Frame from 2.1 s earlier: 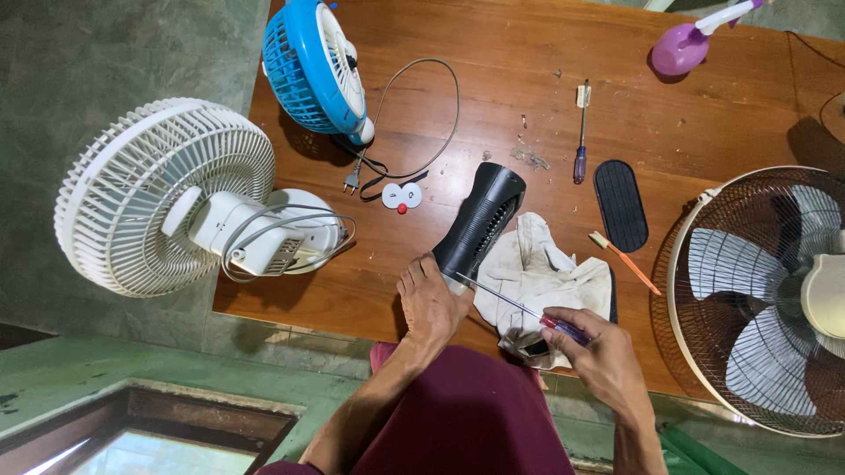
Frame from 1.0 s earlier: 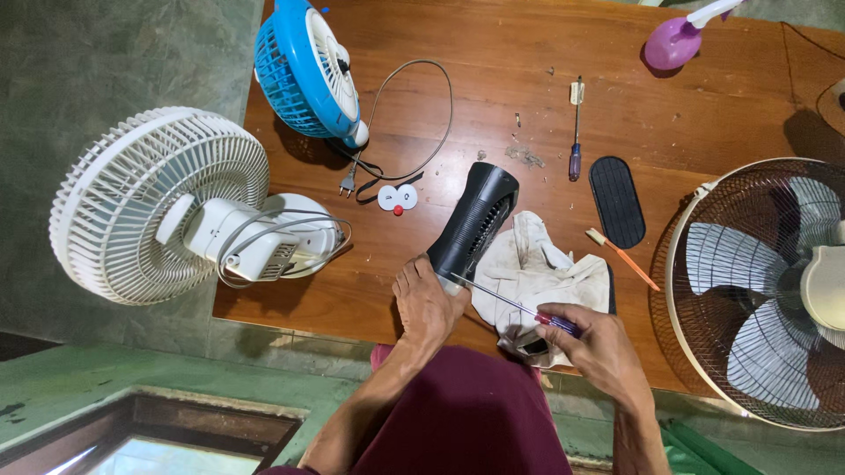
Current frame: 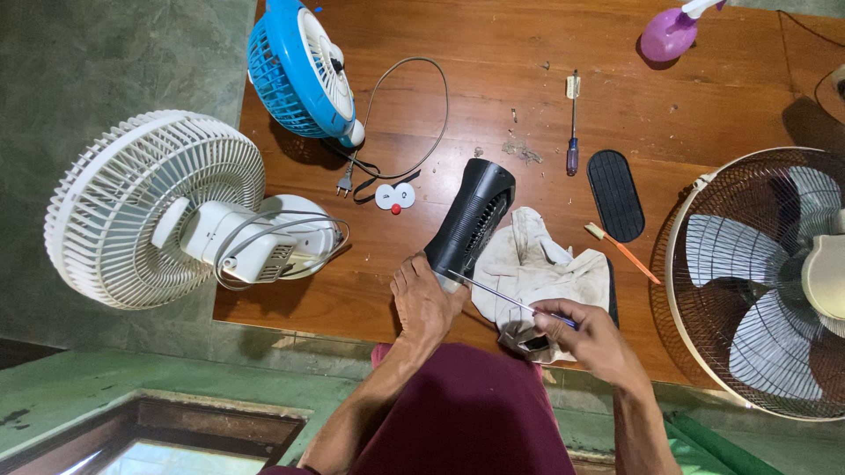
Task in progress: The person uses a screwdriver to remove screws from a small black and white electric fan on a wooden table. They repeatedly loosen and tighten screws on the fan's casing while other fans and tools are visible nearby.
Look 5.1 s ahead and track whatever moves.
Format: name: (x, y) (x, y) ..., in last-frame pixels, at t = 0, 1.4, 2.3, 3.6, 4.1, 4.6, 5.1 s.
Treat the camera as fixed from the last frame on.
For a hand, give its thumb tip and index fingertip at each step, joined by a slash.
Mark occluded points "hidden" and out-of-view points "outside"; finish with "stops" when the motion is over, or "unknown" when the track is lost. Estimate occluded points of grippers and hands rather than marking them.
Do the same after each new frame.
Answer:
small black and white fan: (469, 224) (453, 251) (462, 251) (483, 258) (472, 263) (463, 248) (467, 231)
long screwdriver with red and blue handle: (518, 303) (523, 199) (534, 207) (563, 214) (566, 229) (597, 221) (573, 237)
left hand: (467, 285)/(421, 256) (430, 266)/(411, 253) (463, 186)/(438, 181) (503, 249)/(452, 193) (472, 257)/(437, 206) (463, 199)/(427, 177) (473, 169)/(426, 162)
right hand: (539, 322)/(533, 314) (511, 217)/(518, 222) (519, 226)/(524, 226) (556, 228)/(549, 222) (572, 240)/(555, 241) (576, 234)/(573, 235) (568, 251)/(573, 246)

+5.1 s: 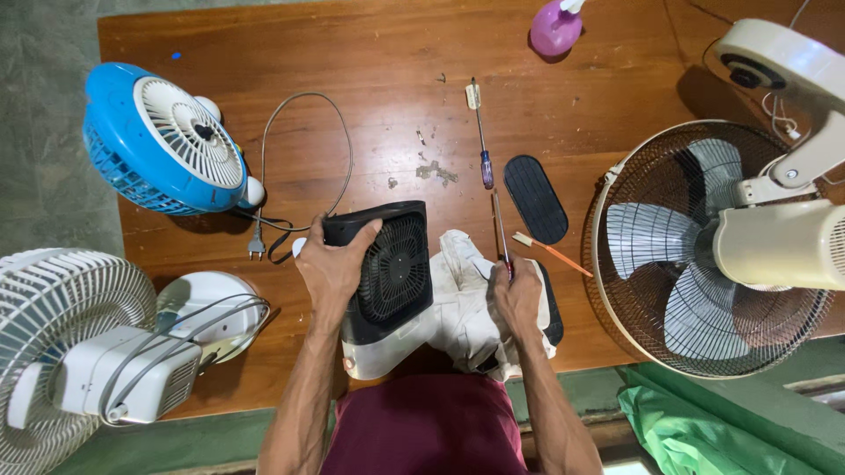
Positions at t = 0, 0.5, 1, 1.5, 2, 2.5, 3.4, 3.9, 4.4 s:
small black and white fan: (385, 288) (390, 289) (400, 287) (402, 284) (401, 284) (394, 283) (386, 278) (394, 276) (393, 279)
long screwdriver with red and blue handle: (504, 247) (507, 263) (518, 278) (518, 274) (517, 271) (513, 271) (504, 275) (494, 278) (441, 258)
left hand: (376, 223)/(326, 216) (381, 223)/(324, 217) (388, 223)/(334, 215) (392, 220)/(337, 212) (390, 218)/(335, 211) (382, 220)/(337, 209) (352, 220)/(331, 221) (383, 233)/(346, 218) (393, 237)/(350, 215)
right hand: (502, 264)/(507, 255) (507, 277)/(513, 268) (520, 294)/(525, 288) (519, 287)/(521, 282) (520, 286)/(523, 281) (519, 289)/(518, 284) (517, 292)/(507, 287) (509, 290)/(495, 287) (460, 271)/(449, 271)

